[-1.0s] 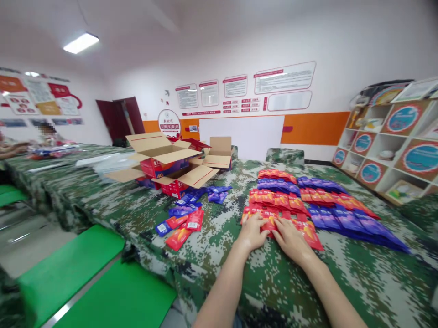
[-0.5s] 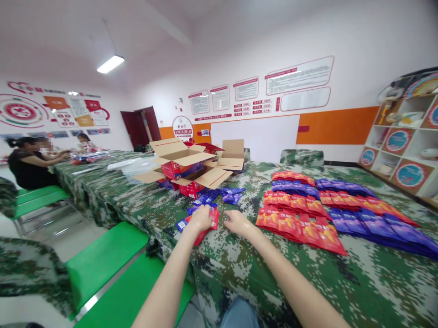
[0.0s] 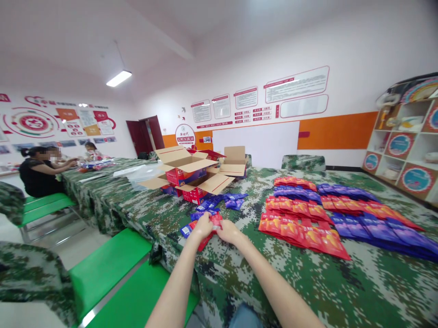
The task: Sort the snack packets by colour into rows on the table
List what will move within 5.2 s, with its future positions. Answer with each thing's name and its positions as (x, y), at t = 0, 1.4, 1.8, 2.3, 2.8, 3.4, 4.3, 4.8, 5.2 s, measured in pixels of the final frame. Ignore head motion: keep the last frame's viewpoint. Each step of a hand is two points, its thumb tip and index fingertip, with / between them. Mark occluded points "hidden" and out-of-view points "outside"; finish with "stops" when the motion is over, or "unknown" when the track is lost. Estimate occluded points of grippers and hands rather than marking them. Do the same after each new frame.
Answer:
red snack packet: (216, 221) (301, 235) (316, 233) (313, 235) (311, 234) stops
red snack packet: (200, 225) (200, 225) (200, 225) (200, 225) (200, 225) (200, 225) (200, 225) (203, 224) (232, 212)
left hand: (209, 223)/(213, 217) (295, 215)/(292, 210) (314, 240)/(312, 227) (321, 252)/(316, 235) (314, 244)/(316, 239) (312, 244)/(314, 242) (289, 230)/(289, 220) (202, 225)/(198, 220) (203, 232)/(204, 227)
right hand: (219, 229)/(219, 231) (305, 228)/(301, 233) (321, 227)/(316, 224) (326, 229)/(319, 223) (323, 233)/(317, 228) (314, 235)/(307, 229) (302, 226)/(298, 217) (212, 239)/(208, 231) (210, 245)/(209, 237)

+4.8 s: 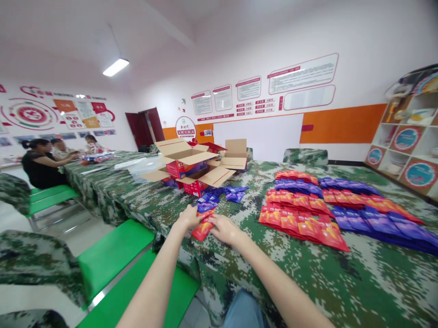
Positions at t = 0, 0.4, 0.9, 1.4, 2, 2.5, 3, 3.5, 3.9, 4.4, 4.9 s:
red snack packet: (203, 230) (208, 228) (232, 216) (235, 213) (250, 204) (257, 219) (303, 215) (334, 233) (326, 234) (322, 232) (322, 231)
red snack packet: (204, 215) (233, 204) stops
left hand: (203, 217)/(199, 211) (205, 223)/(205, 218) (233, 219)/(230, 207) (233, 217)/(231, 204) (254, 190)/(251, 195) (266, 211)/(263, 205) (316, 225)/(302, 205) (345, 247)/(339, 225) (345, 248)/(336, 231) (330, 239)/(332, 238) (329, 238)/(331, 235)
right hand: (213, 230)/(209, 222) (211, 235)/(210, 228) (242, 211)/(240, 210) (248, 203)/(246, 206) (253, 185)/(253, 189) (261, 193)/(263, 202) (314, 211)/(311, 209) (342, 221)/(335, 219) (336, 224)/(334, 225) (328, 229)/(319, 220) (328, 228)/(319, 217)

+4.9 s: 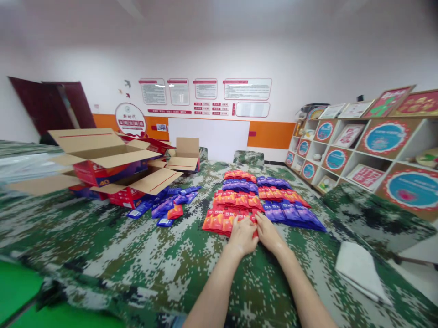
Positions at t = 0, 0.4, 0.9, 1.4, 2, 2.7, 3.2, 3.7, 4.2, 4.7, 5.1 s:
red snack packet: (175, 212) (175, 212) (175, 211) (189, 208) (223, 209) (224, 222) (221, 219) (219, 221) (218, 222) (222, 222) (222, 222)
left hand: (257, 236)/(259, 232) (201, 212)/(201, 195) (174, 224)/(172, 209) (179, 209)/(176, 201) (225, 219)/(222, 200) (221, 229)/(225, 217) (223, 231)/(229, 222) (219, 228)/(229, 223) (219, 227)/(227, 225) (193, 210)/(192, 195) (169, 203)/(161, 193)
right hand: (258, 224)/(252, 215) (215, 209)/(211, 201) (181, 215)/(181, 207) (200, 214)/(199, 202) (228, 211)/(225, 204) (228, 225)/(226, 222) (223, 211)/(218, 205) (222, 213)/(217, 209) (221, 214)/(216, 210) (208, 205)/(208, 195) (180, 194)/(188, 186)

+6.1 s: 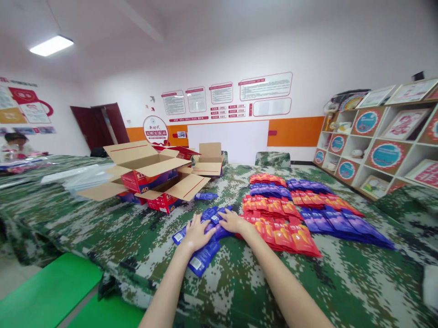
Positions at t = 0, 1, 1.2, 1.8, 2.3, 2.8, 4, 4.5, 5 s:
blue snack packet: (206, 196) (222, 191) (251, 197) (351, 260) (349, 267) (349, 261) (341, 257) stops
left hand: (214, 227)/(211, 220) (219, 195)/(221, 193) (254, 201)/(252, 195) (362, 289)/(348, 253) (364, 293)/(358, 271) (359, 285)/(358, 281) (251, 218)/(249, 205) (227, 218)/(222, 212) (219, 205)/(220, 207)
right hand: (221, 220)/(219, 212) (231, 207)/(229, 199) (258, 203)/(255, 191) (361, 262)/(351, 241) (358, 267)/(351, 254) (359, 276)/(344, 256) (271, 225)/(265, 213) (227, 204)/(226, 202) (227, 200)/(226, 199)

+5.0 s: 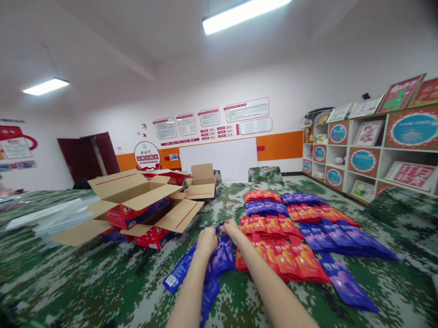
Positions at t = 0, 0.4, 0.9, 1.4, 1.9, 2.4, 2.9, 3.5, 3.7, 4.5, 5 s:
blue snack packet: (220, 231) (229, 226) (346, 265) (380, 293) (377, 290) (374, 287) (359, 282) (374, 286) stops
blue snack packet: hidden hidden hidden hidden hidden hidden hidden (211, 247) (205, 243) (214, 227) (288, 246)
left hand: (214, 233)/(216, 235) (225, 228)/(227, 226) (352, 288)/(342, 259) (377, 311)/(380, 309) (377, 312)/(380, 308) (377, 311)/(379, 312) (375, 306)/(363, 296) (211, 248)/(206, 235) (208, 251)/(201, 245) (212, 223)/(216, 227) (298, 266)/(286, 242)
right hand: (222, 227)/(221, 225) (233, 223)/(230, 224) (344, 254)/(336, 241) (384, 285)/(369, 270) (394, 301)/(370, 271) (383, 306)/(362, 280) (374, 293)/(358, 270) (222, 242)/(216, 233) (215, 241)/(211, 237) (220, 228)/(219, 235) (298, 245)/(291, 232)

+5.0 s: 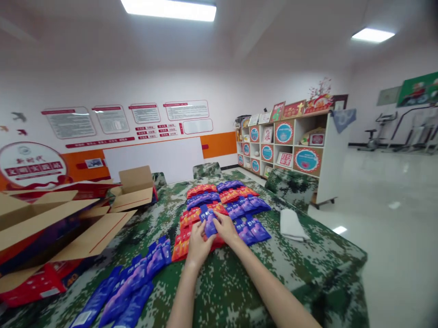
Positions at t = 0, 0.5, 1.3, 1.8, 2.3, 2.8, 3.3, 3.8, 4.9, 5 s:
blue snack packet: (209, 222) (264, 222) (266, 224) (264, 223) (263, 223) (265, 227) (265, 227) (265, 227) hidden hidden
blue snack packet: hidden hidden hidden hidden (155, 259) (155, 259) (153, 258) (158, 254) (261, 223) (263, 222)
left hand: (214, 235)/(208, 220) (271, 237)/(266, 225) (273, 234)/(268, 229) (270, 234)/(272, 229) (269, 235)/(267, 231) (224, 227)/(224, 219) (147, 270)/(146, 261) (145, 270)/(146, 263) (269, 230)/(261, 216) (273, 230)/(264, 216)
right hand: (216, 219)/(213, 211) (272, 222)/(267, 215) (272, 222)/(270, 222) (271, 228)/(264, 221) (268, 228)/(264, 224) (229, 223)/(224, 216) (158, 247)/(158, 246) (160, 246)/(159, 247) (266, 214)/(259, 212) (272, 215)/(265, 212)

